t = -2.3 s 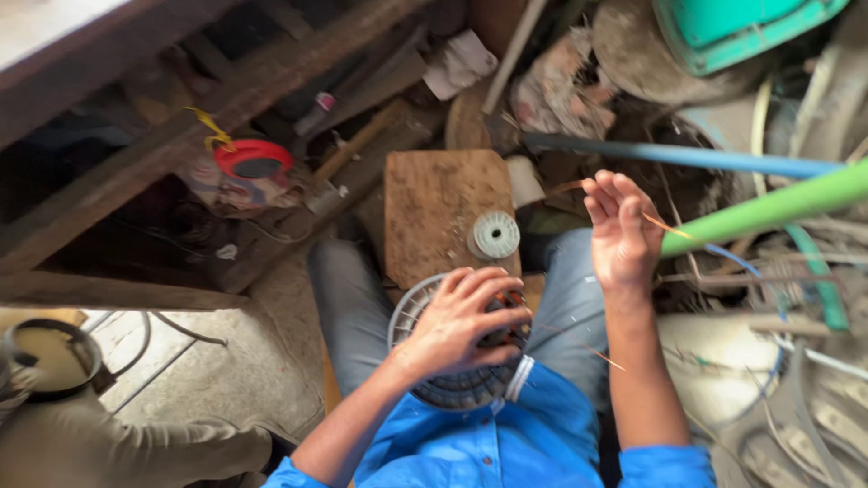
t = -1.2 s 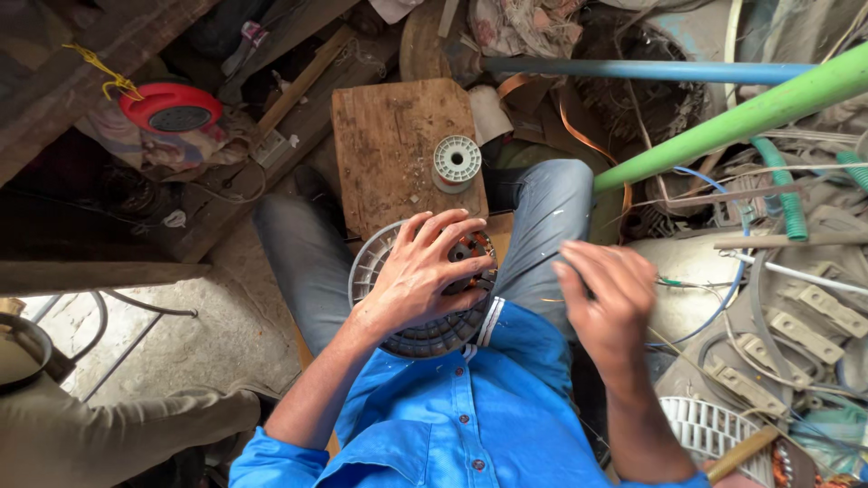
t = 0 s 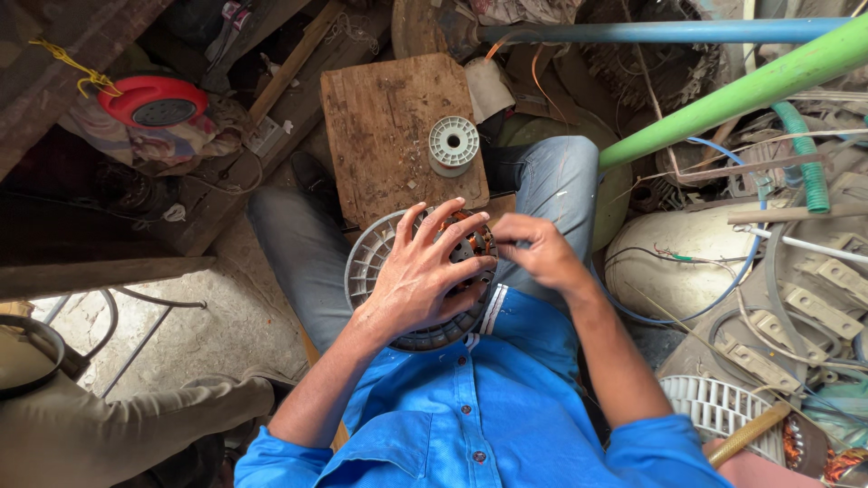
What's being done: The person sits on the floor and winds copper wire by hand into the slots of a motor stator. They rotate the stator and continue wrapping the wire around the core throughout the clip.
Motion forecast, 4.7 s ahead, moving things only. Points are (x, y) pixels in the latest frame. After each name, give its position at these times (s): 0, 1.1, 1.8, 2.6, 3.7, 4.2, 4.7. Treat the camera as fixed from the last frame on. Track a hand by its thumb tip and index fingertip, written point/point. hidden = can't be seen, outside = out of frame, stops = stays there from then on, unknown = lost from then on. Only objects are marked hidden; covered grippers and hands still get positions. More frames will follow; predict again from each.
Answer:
thin copper wire: (499, 239) (504, 263) (503, 255) (498, 239) (501, 252) (490, 216) (489, 251)
left hand: (477, 292)/(488, 264) (480, 289)/(497, 248) (478, 290)/(492, 263) (480, 289)/(492, 255) (477, 292)/(490, 265) (481, 289)/(491, 261) (483, 287)/(481, 247)
right hand: (490, 250)/(487, 244) (505, 278)/(501, 266) (495, 263)/(489, 259) (504, 244)/(500, 243) (497, 264)/(495, 261) (494, 219)/(496, 216) (495, 257)/(494, 253)

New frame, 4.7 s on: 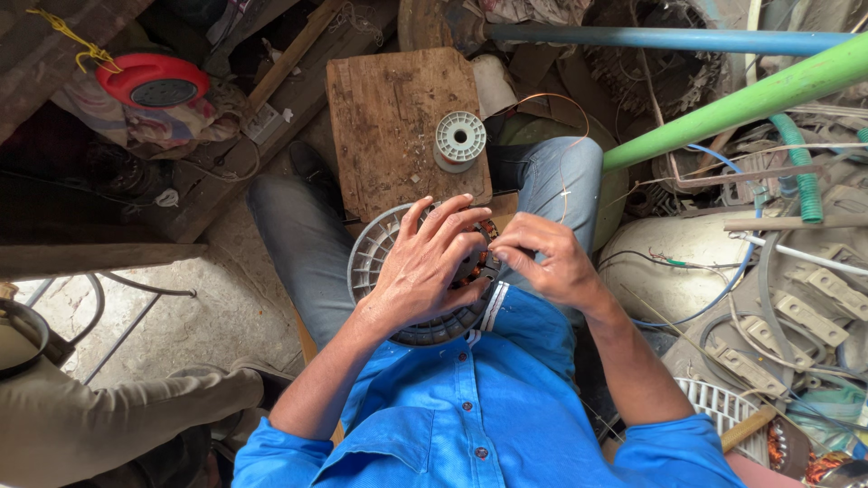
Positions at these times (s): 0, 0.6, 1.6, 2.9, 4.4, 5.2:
thin copper wire: (492, 248) (507, 255) (500, 238) (496, 212) (503, 221) (496, 240)
left hand: (485, 283)/(484, 244) (482, 287)/(496, 257) (485, 284)/(493, 235) (481, 286)/(495, 258) (483, 283)/(496, 255) (484, 281)/(483, 239)
right hand: (498, 254)/(497, 250) (509, 262)/(506, 259) (504, 246)/(502, 240) (500, 217)/(500, 212) (503, 236)/(503, 224) (503, 249)/(502, 240)

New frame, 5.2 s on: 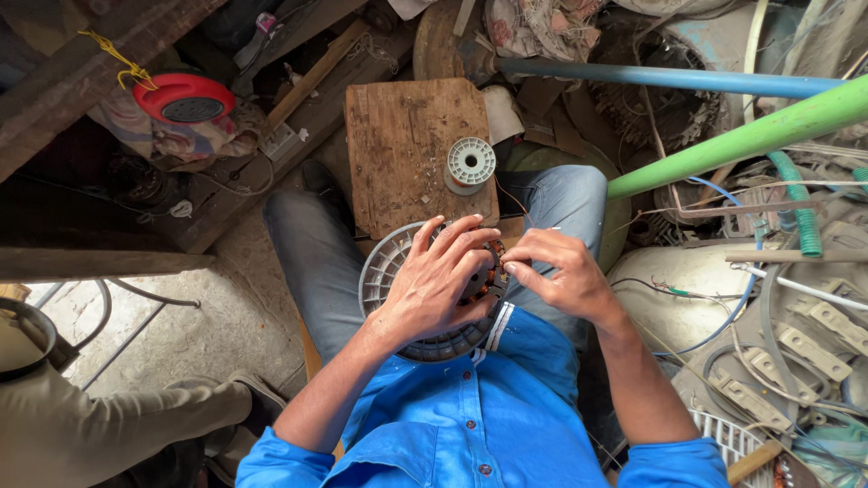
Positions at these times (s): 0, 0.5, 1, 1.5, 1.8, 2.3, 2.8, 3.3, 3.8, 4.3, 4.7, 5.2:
thin copper wire: (503, 262) (524, 211) (525, 227) (528, 152) (545, 189) (531, 278) (520, 279) (502, 245) (507, 243) (503, 284) (518, 275) (499, 235)
left hand: (490, 301)/(491, 260) (489, 304)/(505, 259) (491, 306)/(508, 266) (493, 306)/(508, 266) (492, 304)/(507, 264) (490, 304)/(506, 269) (482, 302)/(502, 276) (483, 305)/(499, 279) (487, 304)/(500, 281) (488, 302)/(504, 254) (487, 304)/(506, 274) (485, 306)/(499, 281)
right hand: (510, 270)/(509, 261) (519, 230)/(531, 196) (482, 132)/(471, 123) (544, 156)/(533, 137) (562, 187)/(560, 158) (639, 282)/(634, 265) (521, 284)/(522, 274) (500, 263)/(492, 254) (513, 249)/(511, 239) (505, 290)/(508, 284) (522, 281)/(521, 275) (495, 246)/(487, 240)

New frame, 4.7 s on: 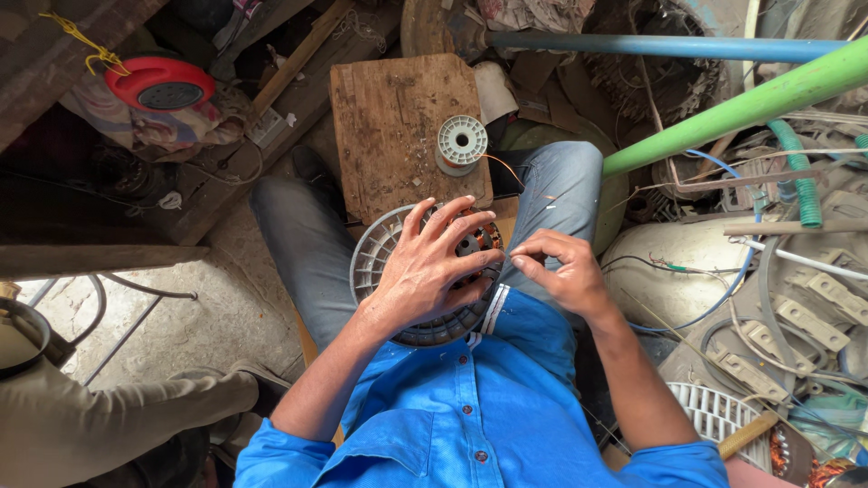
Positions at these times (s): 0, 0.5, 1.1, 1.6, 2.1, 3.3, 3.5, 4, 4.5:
thin copper wire: (513, 256) (494, 216) (499, 249) (520, 263) (506, 256) (510, 231) (505, 240) (517, 263) (502, 245)
left hand: (481, 286)/(500, 256) (480, 288)/(493, 262) (484, 286)/(488, 240) (481, 287)/(498, 258) (482, 287)/(501, 257) (485, 284)/(493, 240) (484, 283)/(494, 230) (480, 288)/(498, 254) (479, 289)/(496, 262)
right hand: (517, 262)/(515, 255) (489, 228)/(481, 221) (505, 258)/(497, 248) (528, 270)/(523, 262) (501, 261)/(492, 256) (518, 237)/(510, 237) (512, 246)/(508, 241) (523, 272)/(521, 259) (488, 262)/(477, 247)

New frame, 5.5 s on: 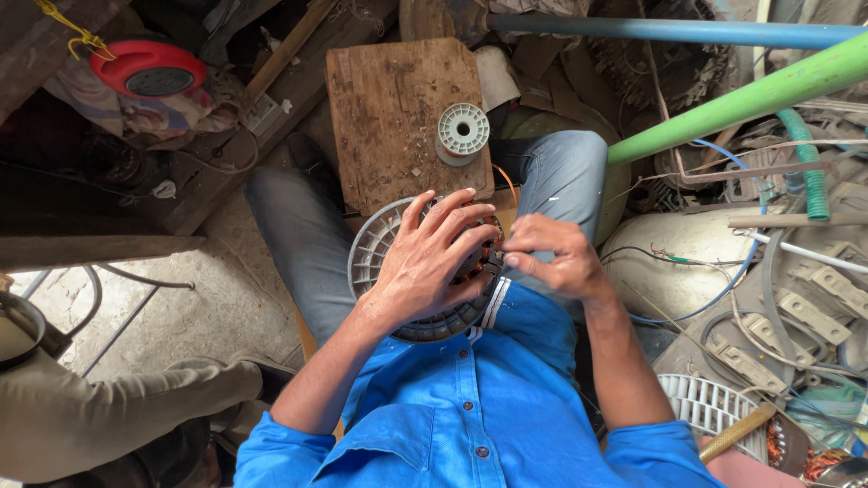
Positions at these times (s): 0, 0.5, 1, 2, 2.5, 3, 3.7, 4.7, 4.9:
thin copper wire: (506, 252) (504, 250) (504, 260) (520, 149) (531, 238) (563, 99) (501, 240) (486, 204) (496, 214)
left hand: (485, 277)/(492, 232) (483, 306)/(492, 217) (488, 293)/(492, 228) (492, 282)/(496, 235) (497, 284)/(499, 236) (492, 282)/(496, 236) (482, 280)/(491, 234) (494, 285)/(498, 242) (496, 286)/(498, 243)
right hand: (508, 262)/(507, 249) (508, 261)/(509, 255) (507, 269)/(507, 261) (509, 112)/(508, 111) (530, 92)/(507, 95) (576, 120)/(574, 109) (502, 246)/(504, 237) (494, 208)/(491, 199) (501, 217)/(499, 210)

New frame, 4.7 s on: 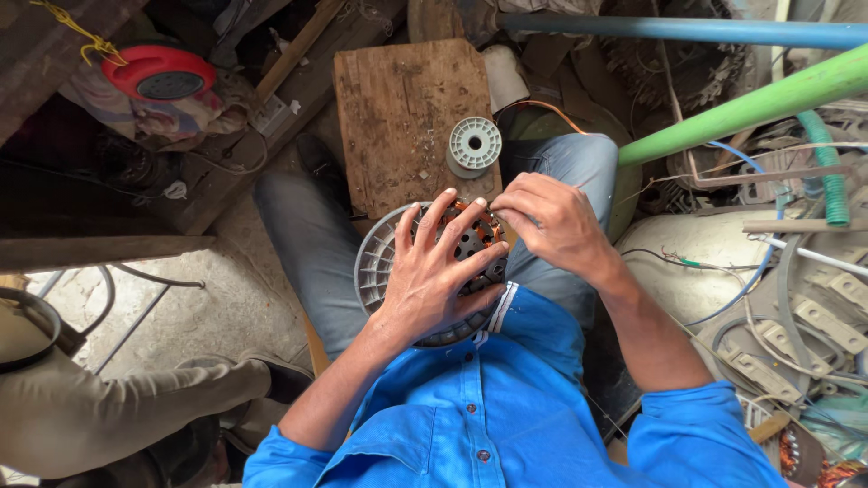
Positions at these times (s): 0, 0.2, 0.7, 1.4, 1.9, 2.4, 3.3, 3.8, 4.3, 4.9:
thin copper wire: (494, 209) (504, 218) (508, 235) (514, 238) (508, 244) (498, 205) (520, 259) (511, 240) (500, 211) (504, 231)
left hand: (501, 290)/(505, 247) (503, 291)/(506, 248) (502, 288)/(500, 226) (497, 294)/(507, 243) (496, 294)/(502, 254) stops
right hand: (502, 212)/(498, 203) (509, 221)/(506, 214) (507, 242)/(505, 233) (518, 243)/(515, 237) (498, 253)/(494, 245) (506, 210)/(503, 201) (525, 268)/(523, 256) (512, 246)/(510, 242) (499, 217)/(491, 209) (509, 238)/(509, 230)

